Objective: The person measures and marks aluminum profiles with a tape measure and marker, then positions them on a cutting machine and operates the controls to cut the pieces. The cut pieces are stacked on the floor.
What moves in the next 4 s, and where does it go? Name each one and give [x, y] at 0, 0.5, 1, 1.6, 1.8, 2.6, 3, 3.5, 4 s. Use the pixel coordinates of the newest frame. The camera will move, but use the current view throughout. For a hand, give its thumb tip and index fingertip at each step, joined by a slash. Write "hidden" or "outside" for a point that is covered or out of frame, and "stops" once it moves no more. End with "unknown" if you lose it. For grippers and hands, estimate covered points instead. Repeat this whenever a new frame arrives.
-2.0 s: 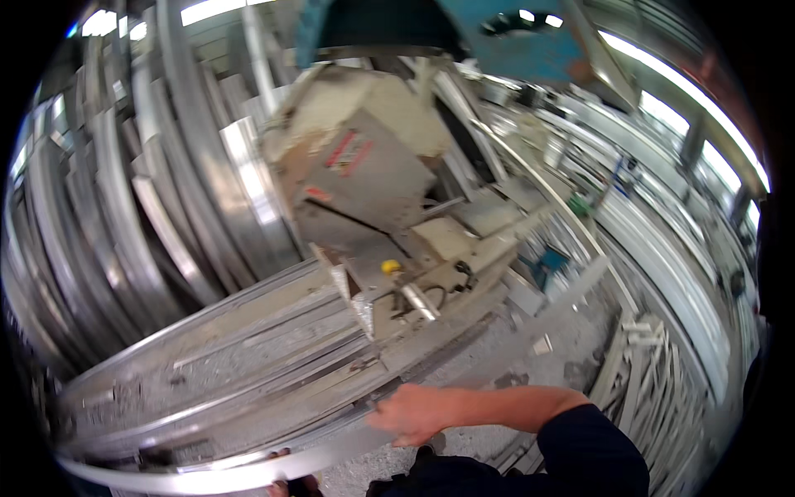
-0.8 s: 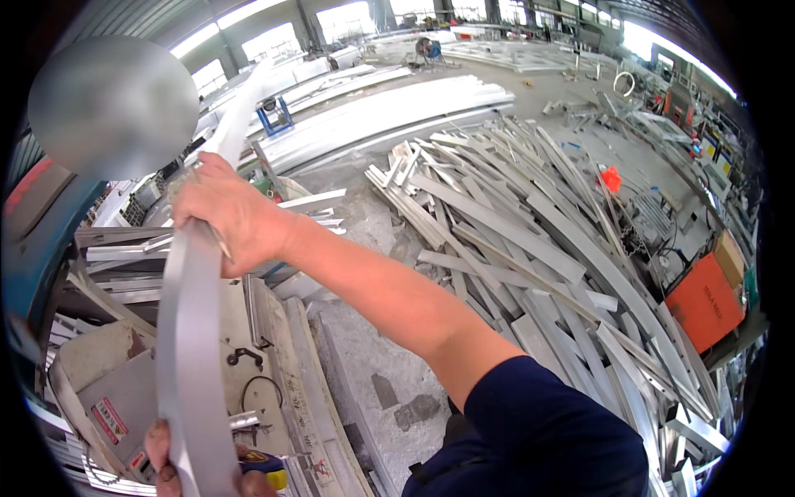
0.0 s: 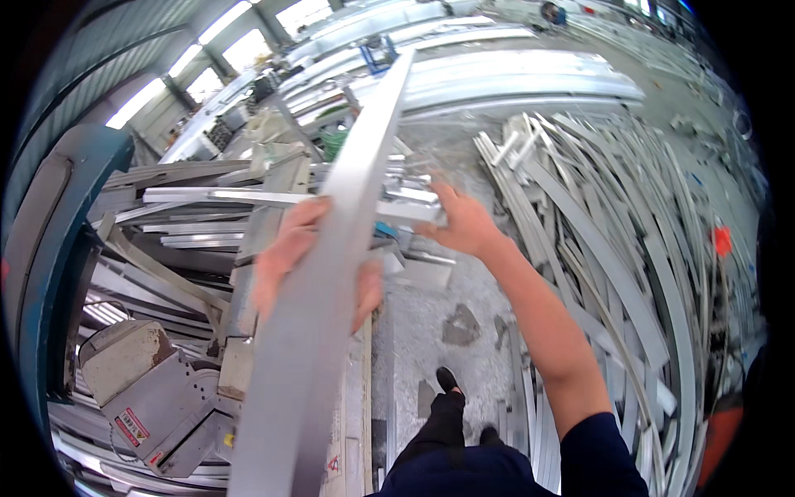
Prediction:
long aluminum profile: [333, 255] [281, 146] [320, 75] [319, 50] [343, 30] [400, 24] [386, 20] [401, 18] [416, 6]
short aluminum offcut: [280, 200] [353, 253] [355, 265] [472, 307] [551, 336] [569, 342] [569, 342] hidden hidden
yellow and blue tape measure: hidden hidden [318, 119] [327, 87] [348, 69] [406, 46] [391, 36] [401, 31] [412, 17]
left hand: [362, 274]/[307, 244] [305, 163]/[278, 135] [307, 93]/[298, 69] [324, 62]/[318, 47] [348, 46]/[343, 30] [403, 30]/[405, 16] [387, 26]/[387, 14] [395, 22]/[395, 12] [412, 10]/[411, 7]
right hand: [415, 230]/[426, 183] [418, 278]/[424, 268] [392, 282]/[394, 271] [493, 311]/[500, 298] [564, 327]/[571, 315] [561, 299]/[578, 303] [527, 210]/[540, 216] [506, 185]/[509, 198] [500, 114]/[507, 121]

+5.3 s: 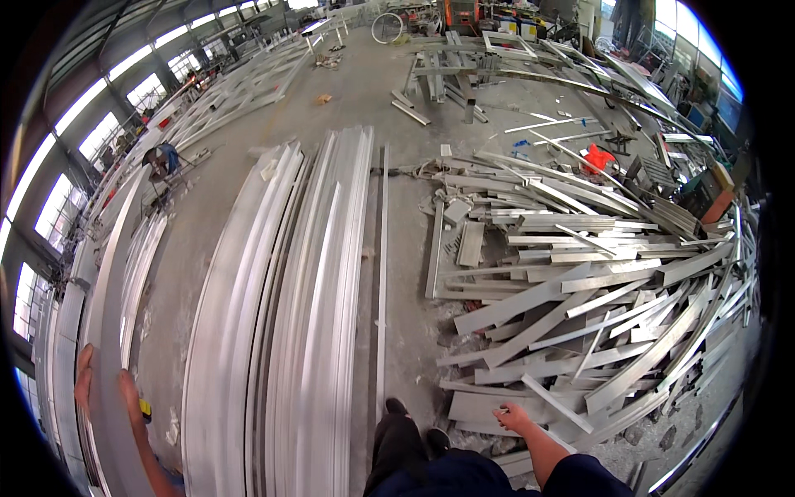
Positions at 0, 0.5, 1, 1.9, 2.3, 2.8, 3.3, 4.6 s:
long aluminum profile: [106, 348] [136, 237] [196, 161] [311, 107] [406, 145] [429, 225] [390, 261] [357, 234]
yellow and blue tape measure: [145, 409] [168, 206] [261, 107] hidden hidden [385, 89] [369, 121] [430, 147]
left hand: [128, 366]/[105, 355] [160, 187]/[144, 170] [257, 97]/[251, 82] [336, 36]/[329, 29] [347, 57]/[333, 60] [372, 91]/[374, 94] [354, 124]/[359, 127] [420, 149]/[431, 153]
right hand: [494, 414]/[501, 408] [456, 327]/[464, 326] [452, 292]/[458, 301] [350, 45]/[348, 38] [347, 42]/[337, 40] [366, 72]/[360, 73] [367, 90]/[361, 93] [354, 136]/[347, 142]

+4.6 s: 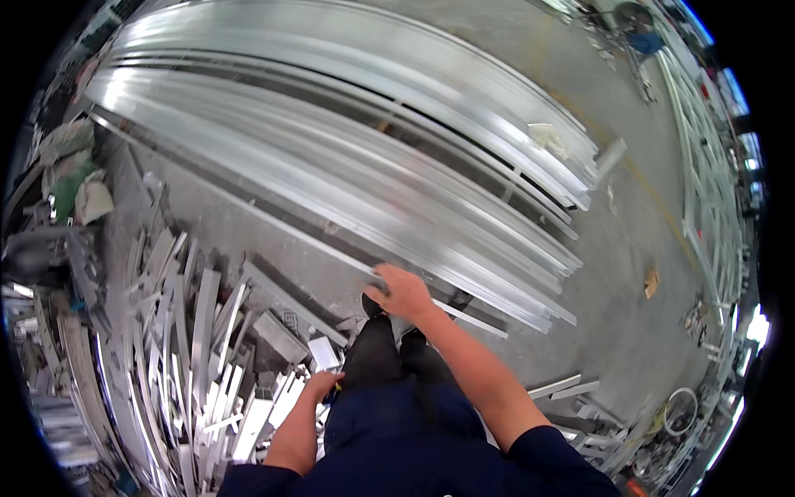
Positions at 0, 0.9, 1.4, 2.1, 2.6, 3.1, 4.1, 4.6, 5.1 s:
long aluminum profile: [391, 89] [391, 89] [391, 89] [391, 89] [391, 89] [391, 89] [391, 89] [488, 161] [459, 316]
yellow and blue tape measure: [337, 386] [361, 383] [435, 391] [507, 385] [575, 389] [572, 411] hidden hidden [561, 402]
left hand: [342, 373]/[335, 380] [387, 367]/[373, 367] [453, 376]/[439, 376] [521, 367]/[509, 370] [584, 372]/[574, 379] [573, 390]/[563, 405] [625, 349]/[627, 357] [614, 366]/[617, 371] [558, 390]/[557, 382]
right hand: [371, 293]/[381, 272] [516, 410]/[506, 420] [554, 409]/[544, 414] [590, 387]/[586, 388] [640, 339]/[638, 344] [622, 298]/[622, 301] [585, 206]/[581, 208] [594, 247]/[595, 247] [569, 391]/[571, 388]

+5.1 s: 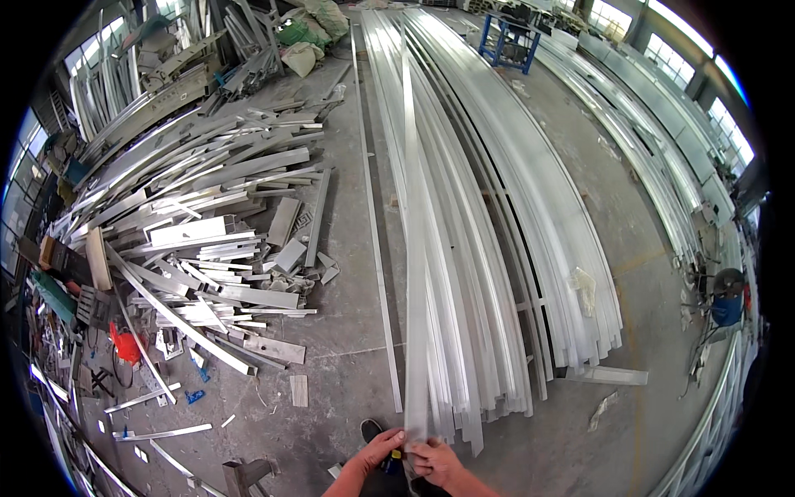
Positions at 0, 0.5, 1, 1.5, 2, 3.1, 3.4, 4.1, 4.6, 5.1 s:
long aluminum profile: [414, 205] [415, 251] [412, 292] [418, 301] [396, 245] [402, 270] [391, 236] [292, 142] [312, 83] [327, 57]
thin aluminum tube: [369, 193] [369, 193] [369, 193] [381, 283] [377, 202] [391, 243] [380, 154] stops
yellow and blue tape measure: [393, 460] [386, 454] [381, 448] hidden hidden [372, 404] [342, 377] [259, 287] [208, 213] [262, 119]
left hand: [406, 435]/[412, 437] [409, 440]/[415, 437] [397, 437]/[402, 432] [384, 423]/[389, 416] [379, 427]/[384, 424] [382, 422]/[388, 422] [379, 434]/[385, 433] [222, 425]/[221, 425] [216, 188]/[225, 214] [275, 105]/[278, 118]
right hand: [416, 444]/[423, 445] [417, 428]/[411, 419] [410, 418]/[414, 416] [394, 412]/[399, 409] [413, 419]/[422, 418] [421, 414]/[426, 411] [416, 438]/[418, 444] [255, 283]/[257, 292] [231, 202]/[221, 220] [285, 122]/[278, 128]

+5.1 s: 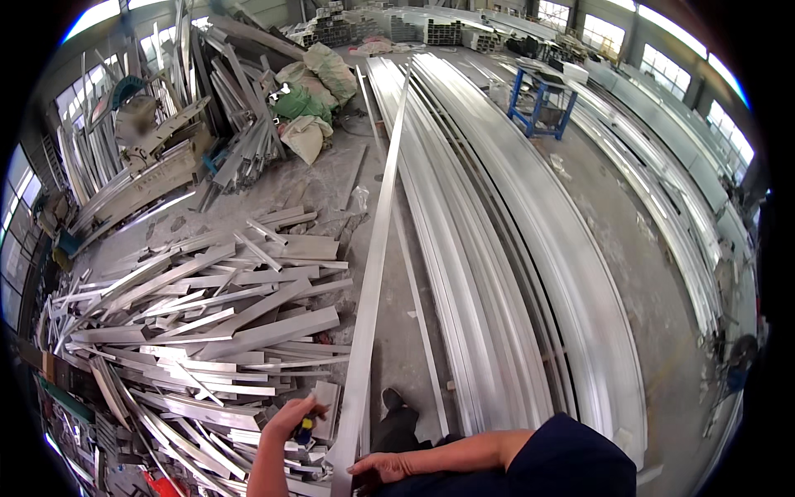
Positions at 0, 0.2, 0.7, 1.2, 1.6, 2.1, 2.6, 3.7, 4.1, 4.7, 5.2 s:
long aluminum profile: [373, 267] [353, 234] [366, 167] [351, 142] [324, 135] [271, 113] [234, 91] [128, 130] [112, 153] [93, 171] [88, 175]
yellow and blue tape measure: [303, 430] [296, 373] [298, 247] [308, 179] hidden hidden hidden hidden hidden hidden hidden
left hand: [313, 398]/[323, 414] [305, 336]/[312, 356] [312, 218]/[313, 239] [329, 166]/[319, 179] [297, 162]/[285, 171] [225, 137]/[220, 140] [159, 131]/[154, 129] [89, 159]/[89, 156] [85, 180]/[84, 178] [78, 189]/[75, 184] [78, 189]/[75, 185]
right hand: [349, 456]/[341, 463] [335, 362]/[323, 369] [351, 217]/[337, 225] [347, 151]/[337, 158] [312, 157]/[304, 168] [320, 88]/[313, 93] [279, 74]/[275, 78] [186, 99]/[184, 102] [163, 114]/[160, 118] [136, 133]/[134, 135] [121, 145]/[121, 145]

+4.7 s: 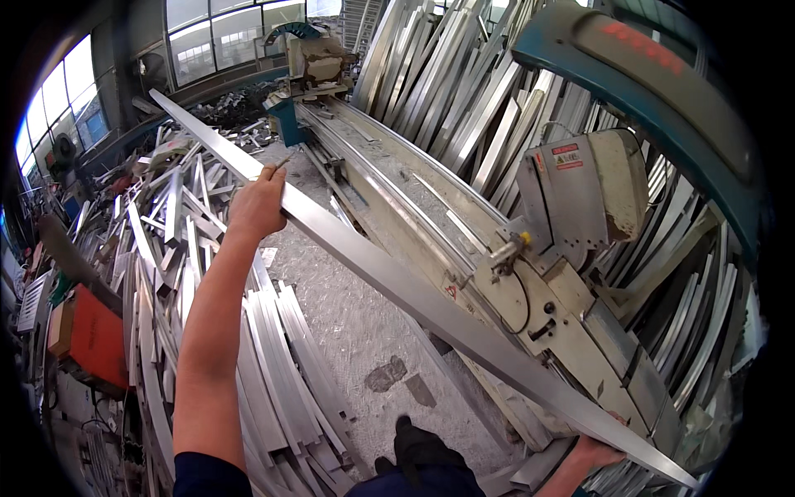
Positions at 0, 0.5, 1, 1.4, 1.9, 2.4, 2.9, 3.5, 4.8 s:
long aluminum profile: [397, 286] [378, 156] [390, 129] [379, 123] [386, 126] [371, 118] [340, 91] stops
yellow and blue tape measure: hidden hidden hidden [287, 195] [295, 177] [280, 182] [260, 161] [260, 122] hidden
thin marker pen: [281, 164] [321, 113] [300, 178] [295, 182] [300, 168] hidden hidden hidden hidden
left hand: [275, 215]/[281, 169] [320, 143]/[322, 118] [303, 190]/[300, 182] [297, 186]/[295, 186] [304, 172]/[300, 174] [283, 176]/[285, 178] [261, 157]/[262, 160] [262, 119]/[261, 122] [270, 101]/[270, 101]
right hand: [629, 439]/[622, 425] [569, 299]/[561, 280] [512, 200]/[513, 196] [480, 172]/[480, 175] [453, 161]/[450, 163] [408, 153]/[404, 155] [343, 94]/[345, 91] [332, 93]/[336, 89] [335, 90]/[338, 86]

